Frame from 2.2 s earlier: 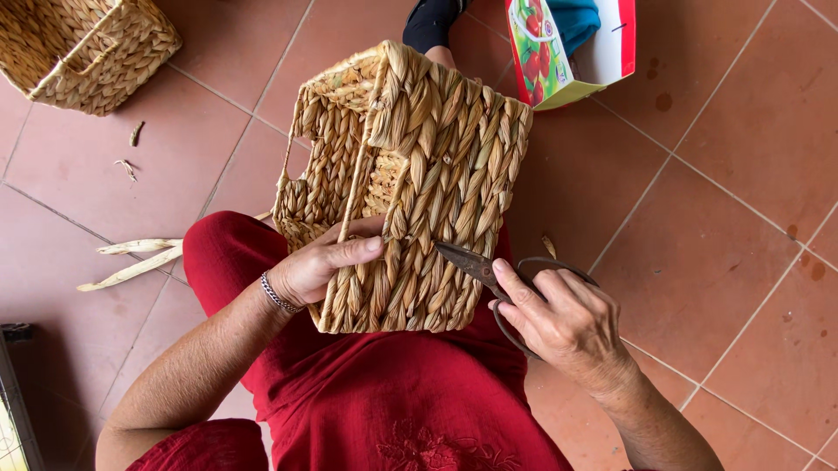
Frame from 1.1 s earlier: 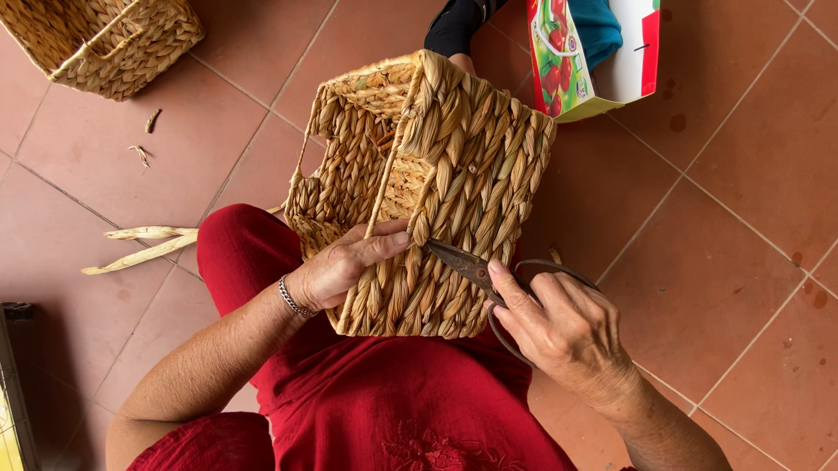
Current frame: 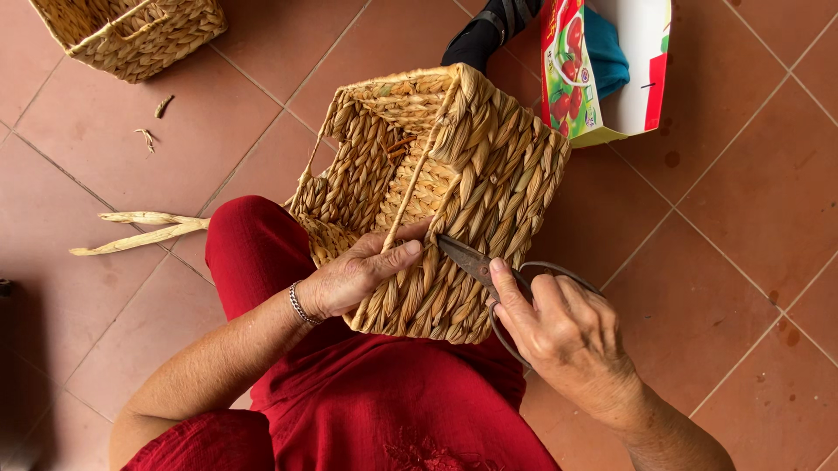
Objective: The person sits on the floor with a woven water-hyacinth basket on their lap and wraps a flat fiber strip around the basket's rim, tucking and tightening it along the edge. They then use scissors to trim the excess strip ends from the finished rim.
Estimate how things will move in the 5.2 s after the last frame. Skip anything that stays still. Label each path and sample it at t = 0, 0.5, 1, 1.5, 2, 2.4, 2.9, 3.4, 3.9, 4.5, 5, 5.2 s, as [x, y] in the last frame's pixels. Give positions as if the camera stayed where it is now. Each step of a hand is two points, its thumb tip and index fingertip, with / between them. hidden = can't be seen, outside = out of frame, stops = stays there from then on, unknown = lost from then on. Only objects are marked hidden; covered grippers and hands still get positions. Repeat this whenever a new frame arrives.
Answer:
woven water-hyacinth basket: [432, 205] [429, 200] [430, 203] [428, 205] [424, 205] [420, 204] [417, 204] [422, 201] [423, 179] [357, 125] [359, 145] [352, 144]
dark metal scissors: [498, 276] [521, 281] [513, 277] [501, 274] [508, 280] [532, 228] [518, 228] [565, 240] [517, 236] [451, 190] [455, 266] [456, 274]
left hand: [412, 247]/[428, 228] [402, 221]/[431, 205] [416, 235]/[432, 215] [419, 243]/[438, 223] [403, 223]/[424, 191] [420, 177]/[429, 171] [416, 192]/[420, 169] [398, 198]/[417, 176] [352, 256]/[354, 262] [261, 193]/[290, 183] [288, 233]/[246, 202] [364, 285]/[370, 251]
right hand: [503, 303]/[496, 262] [519, 308]/[523, 266] [515, 304]/[517, 261] [501, 295]/[500, 257] [505, 301]/[513, 259] [527, 250]/[539, 208] [510, 250]/[518, 207] [550, 251]/[569, 213] [500, 243]/[507, 226] [434, 203]/[444, 156] [451, 301]/[444, 240] [452, 307]/[447, 249]

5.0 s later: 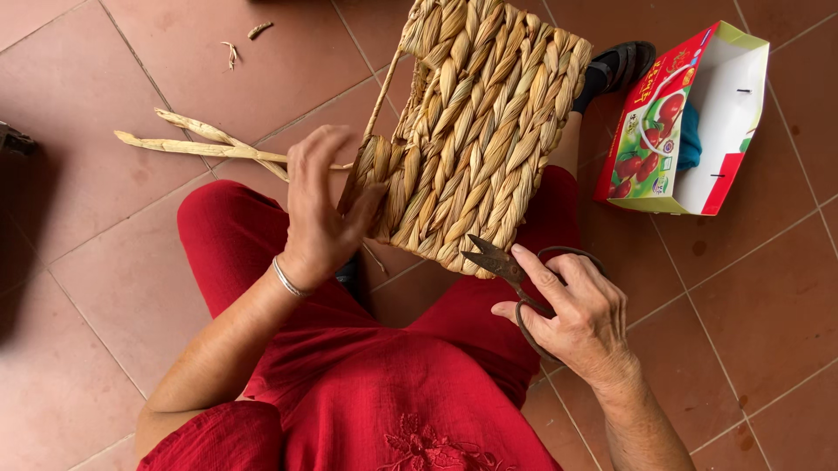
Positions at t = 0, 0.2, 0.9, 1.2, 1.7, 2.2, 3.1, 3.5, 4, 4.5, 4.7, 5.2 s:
woven water-hyacinth basket: [469, 133] [464, 130] [460, 129] [459, 127] [455, 135] [374, 90] [354, 100] [405, 134] [404, 160] [402, 164] [403, 188] [405, 204]
dark metal scissors: [517, 275] [516, 283] [500, 284] [500, 284] [590, 243] [553, 201] [533, 156] [586, 167] [565, 177] [577, 190] [583, 204] [569, 227]
left hand: [379, 191]/[357, 148] [431, 264]/[454, 234] [432, 268]/[452, 248] [436, 260]/[463, 241] [331, 161]/[320, 117] [242, 75]/[256, 96] [174, 79]/[223, 89] [258, 102]/[307, 106] [262, 127]/[300, 128] [275, 94]/[282, 94] [380, 133]/[380, 137] [492, 177]/[475, 169]
right hand: [498, 306]/[519, 248] [499, 312]/[519, 256] [482, 313]/[493, 258] [480, 304]/[492, 254] [564, 262]/[581, 213] [544, 187]/[537, 179] [547, 121]/[527, 121] [596, 146]/[580, 122] [559, 152]/[556, 148] [553, 173]/[564, 170] [553, 201]/[568, 192] [544, 230]/[561, 215]

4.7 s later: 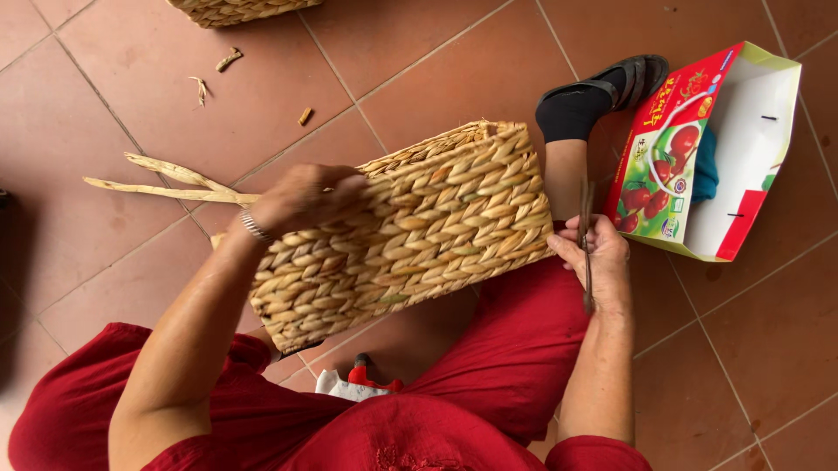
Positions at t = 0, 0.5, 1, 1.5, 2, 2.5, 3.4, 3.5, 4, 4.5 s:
woven water-hyacinth basket: [390, 233] [393, 248] [390, 247] [428, 211] [516, 160] [500, 178] [513, 175] [515, 175] [518, 178] [514, 170]
dark metal scissors: [585, 242] [571, 267] [567, 266] [612, 254] [593, 296] [561, 321] [559, 317] [549, 304] [543, 294] [535, 281]
left hand: [360, 182]/[363, 181] [485, 220]/[467, 210] [509, 188]/[486, 197] [501, 167]/[480, 182] [398, 261]/[414, 254] [402, 244]/[408, 230] [434, 263]/[442, 239] [436, 266]/[447, 237] [446, 275]/[458, 250] [439, 215]/[443, 171]
right hand: [553, 238]/[570, 227] [544, 270]/[561, 252] [540, 267]/[559, 250] [593, 241]/[585, 240] [558, 303]/[577, 261] [526, 329]/[547, 293] [547, 338]/[552, 292] [537, 323]/[534, 279] [559, 320]/[522, 268] [536, 304]/[525, 249]

